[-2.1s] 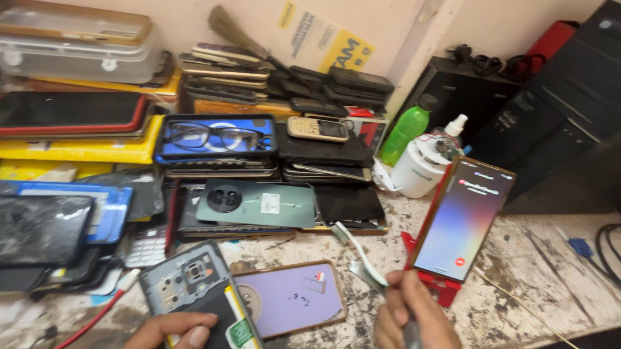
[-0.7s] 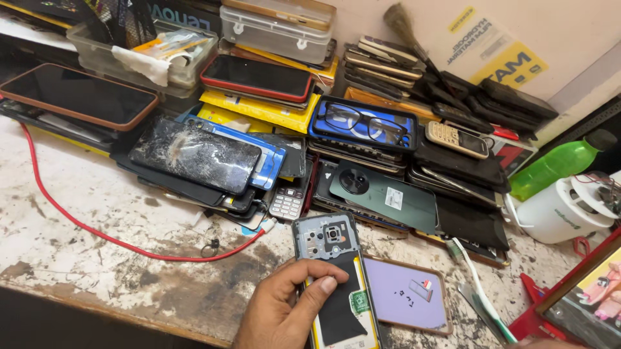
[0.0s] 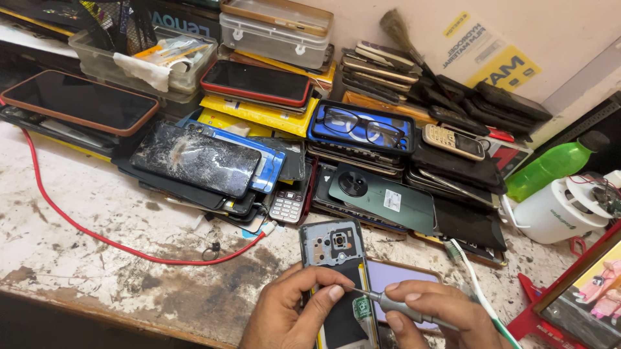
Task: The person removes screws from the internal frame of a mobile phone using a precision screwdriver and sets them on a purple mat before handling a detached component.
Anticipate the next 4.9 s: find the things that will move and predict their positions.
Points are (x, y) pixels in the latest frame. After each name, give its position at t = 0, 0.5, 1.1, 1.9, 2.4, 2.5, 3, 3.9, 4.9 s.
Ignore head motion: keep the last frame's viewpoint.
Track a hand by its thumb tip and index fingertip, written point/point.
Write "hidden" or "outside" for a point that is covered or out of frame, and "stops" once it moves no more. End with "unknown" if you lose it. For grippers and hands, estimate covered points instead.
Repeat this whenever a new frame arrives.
opened smartphone with exposed battery: (342, 301) (340, 301) (341, 300) (340, 304) (339, 304) (341, 304) (339, 305) (340, 304) (341, 269)
silver precision screwdriver: (403, 307) (402, 308) (409, 301) (368, 287) (359, 280) (360, 276) (348, 280) hidden (475, 312)
left hand: (335, 290)/(344, 287) (335, 291)/(344, 288) (335, 289)/(336, 241) (336, 294)/(304, 218) (337, 296)/(304, 218) (335, 296)/(303, 217) (333, 295)/(298, 217) (335, 281)/(299, 212) (362, 306)/(368, 273)
right hand: (391, 307)/(419, 295) (391, 309)/(419, 295) (400, 304)/(430, 290) (360, 296)/(371, 279) (370, 312)/(368, 274) (373, 298)/(373, 260) (362, 305)/(369, 266) (348, 295)/(366, 277) (467, 314)/(475, 303)

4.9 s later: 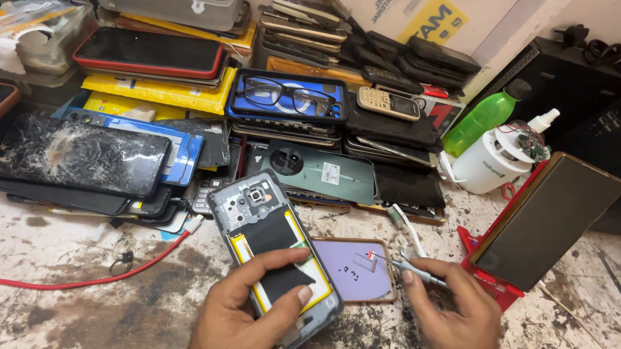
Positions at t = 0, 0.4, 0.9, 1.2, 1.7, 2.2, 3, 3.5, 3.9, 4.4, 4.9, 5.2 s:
opened smartphone with exposed battery: (275, 257) (279, 253) (261, 257) (261, 256) (260, 257) (268, 259) (271, 260) (265, 253) (265, 253) (263, 252) (260, 255) (257, 254)
silver precision screwdriver: (417, 272) (418, 286) (379, 313) (373, 319) (369, 323) (375, 307) (373, 307) (367, 311) (360, 312) (362, 305) (362, 316) (357, 312)
left hand: (300, 294)/(305, 256) (306, 284)/(311, 265) (292, 286)/(292, 255) (291, 285)/(292, 253) (292, 285)/(293, 255) (298, 297)/(304, 275) (302, 297)/(305, 280) (293, 287)/(294, 247) (289, 291)/(293, 248) (287, 291)/(292, 246) stops
right hand: (409, 276)/(417, 263) (418, 288)/(425, 276) (378, 320)/(382, 312) (372, 328)/(372, 316) (367, 330)/(367, 321) (373, 306)/(383, 293) (369, 307)/(376, 295) (367, 324)/(370, 312) (359, 322)/(360, 314) (375, 330)/(380, 299) (361, 330)/(365, 299) (371, 324)/(375, 295)

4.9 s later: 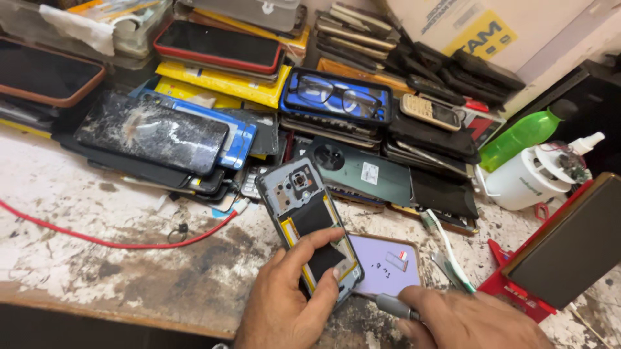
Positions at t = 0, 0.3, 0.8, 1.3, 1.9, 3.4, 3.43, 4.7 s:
opened smartphone with exposed battery: (311, 237) (307, 236) (310, 231) (304, 231) (299, 232) (318, 246) (318, 246) (314, 279)
silver precision screwdriver: (398, 307) (391, 304) (391, 301) (386, 303) (424, 272) (402, 287) (402, 287) (432, 255)
left hand: (333, 273)/(339, 230) (332, 273)/(337, 231) (330, 273)/(335, 224) (329, 269)/(332, 225) (323, 273)/(327, 230) (342, 275)/(348, 262) (342, 275)/(348, 263) (261, 241)/(313, 201)
right hand: (397, 320)/(401, 292) (405, 317)/(409, 291) (395, 320)/(404, 292) (387, 312)/(396, 288) (423, 282)/(426, 266) (412, 308)/(409, 294) (414, 309)/(410, 293) (431, 264)/(441, 247)

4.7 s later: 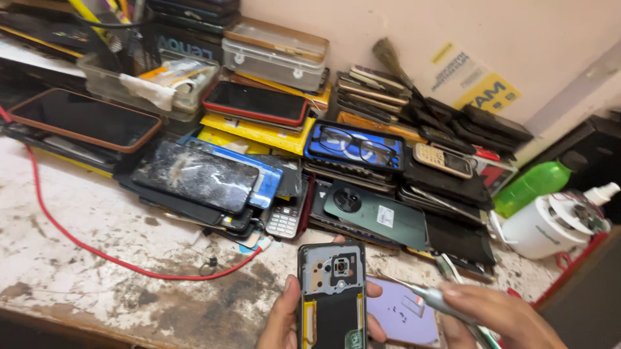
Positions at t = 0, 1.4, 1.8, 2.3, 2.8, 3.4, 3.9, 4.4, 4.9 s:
opened smartphone with exposed battery: (333, 315) (339, 324) (340, 325) (338, 319) (337, 327) (338, 326) (357, 314) (381, 247) (383, 281)
silver precision screwdriver: (444, 302) (408, 278) (408, 281) (399, 260) (399, 268) (409, 267) outside (453, 348) (477, 321)
left hand: (288, 276)/(334, 244) (309, 288)/(348, 257) (308, 285)/(351, 267) (302, 283)/(359, 279) (303, 284)/(360, 282) (301, 283)/(352, 274) (315, 261)/(383, 266) (398, 227)/(403, 216) (405, 274)/(414, 261)
right hand: (445, 311)/(452, 294) (422, 297)/(425, 261) (420, 302)/(429, 270) (410, 278)/(424, 258) (400, 278)/(407, 250) (413, 279)/(420, 255) (457, 348)/(463, 337) (451, 346)/(456, 340) (487, 324)/(493, 317)

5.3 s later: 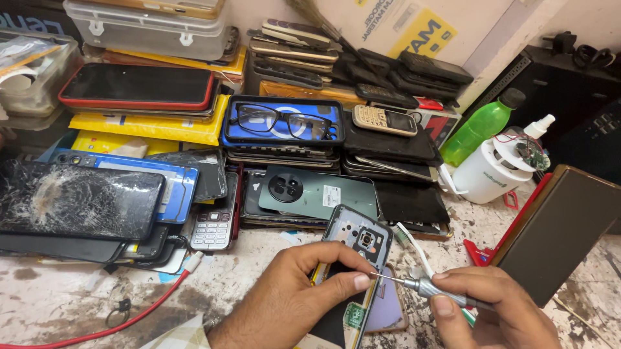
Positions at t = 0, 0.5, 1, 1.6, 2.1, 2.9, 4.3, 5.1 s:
opened smartphone with exposed battery: (342, 285) (345, 289) (345, 290) (345, 291) (346, 292) (342, 304) (341, 295) (339, 294)
silver precision screwdriver: (434, 291) (434, 293) (434, 295) (432, 298) (432, 297) (419, 258) (388, 230) (381, 224)
left hand: (365, 282)/(370, 278) (366, 280)/(369, 282) (364, 278)/(367, 282) (364, 281)/(367, 283) (365, 282)/(368, 283) (350, 299)/(332, 207) (348, 297)/(327, 208) (345, 294)/(326, 206)
right hand: (437, 288)/(444, 278) (435, 293)/(442, 283) (438, 291)/(444, 283) (435, 292)/(444, 286) (434, 295)/(441, 286) (424, 268)/(429, 256) (397, 254)/(410, 221) (385, 248)/(403, 222)

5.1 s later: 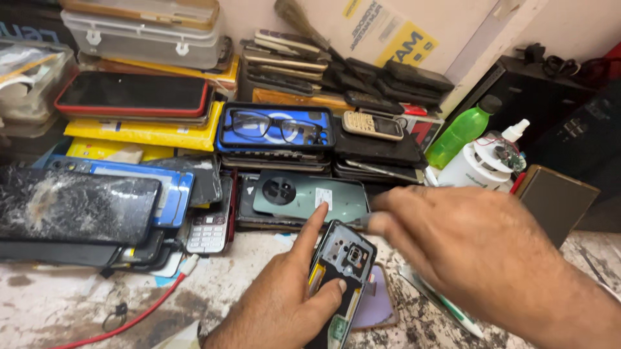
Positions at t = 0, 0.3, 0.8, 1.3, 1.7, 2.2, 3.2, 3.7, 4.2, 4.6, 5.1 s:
opened smartphone with exposed battery: (334, 291) (337, 289) (334, 291) (330, 289) (311, 284) (313, 282) (327, 295) stops
silver precision screwdriver: (373, 221) (375, 221) (399, 208) (453, 268) (436, 293) (397, 302) (405, 281) (404, 282) (403, 284) (402, 284) (419, 281)
left hand: (340, 291)/(320, 207) (337, 290)/(318, 210) (344, 285)/(331, 221) (329, 258)/(342, 241) (315, 229)/(321, 225) (316, 230)/(320, 216) (343, 266)/(346, 268) (343, 267)/(345, 268) (340, 266)/(344, 269) (340, 268)/(346, 269) (328, 251)/(329, 258)
right hand: (376, 243)/(393, 219) (378, 233)/(400, 222) (412, 213)/(411, 194) (467, 272)/(459, 260) (439, 301)/(439, 284) (395, 310)/(397, 299) (399, 281)/(409, 270) (400, 284)/(410, 272) (397, 287)/(405, 274) (397, 289)/(404, 275) (418, 284)/(421, 276)

